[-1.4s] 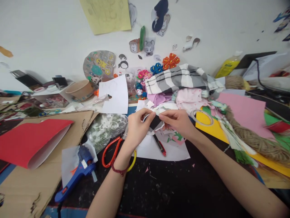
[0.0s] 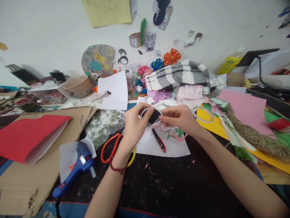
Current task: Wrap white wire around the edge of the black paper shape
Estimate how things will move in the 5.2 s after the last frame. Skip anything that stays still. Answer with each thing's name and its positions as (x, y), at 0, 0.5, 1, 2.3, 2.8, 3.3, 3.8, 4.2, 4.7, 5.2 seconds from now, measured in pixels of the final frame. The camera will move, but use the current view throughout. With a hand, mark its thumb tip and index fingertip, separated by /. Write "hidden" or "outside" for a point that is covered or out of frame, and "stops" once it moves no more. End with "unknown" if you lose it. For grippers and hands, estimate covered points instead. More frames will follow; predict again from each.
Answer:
left hand: (153, 108)/(153, 110) (153, 108)/(153, 110) (153, 108)/(153, 110) (152, 107)/(154, 104) (151, 108)/(158, 106) (151, 109)/(158, 106) (150, 109)/(159, 108) (151, 109)/(159, 108) (154, 109)/(156, 107) (153, 109)/(153, 112)

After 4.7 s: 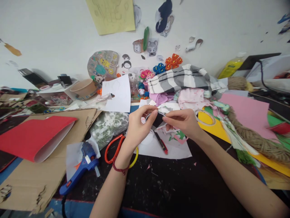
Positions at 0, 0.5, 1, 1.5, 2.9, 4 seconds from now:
left hand: (157, 111)/(159, 110) (156, 112)/(156, 115) (156, 111)/(157, 114) (158, 113)/(160, 116) (160, 115)/(165, 112) (161, 115)/(163, 114)

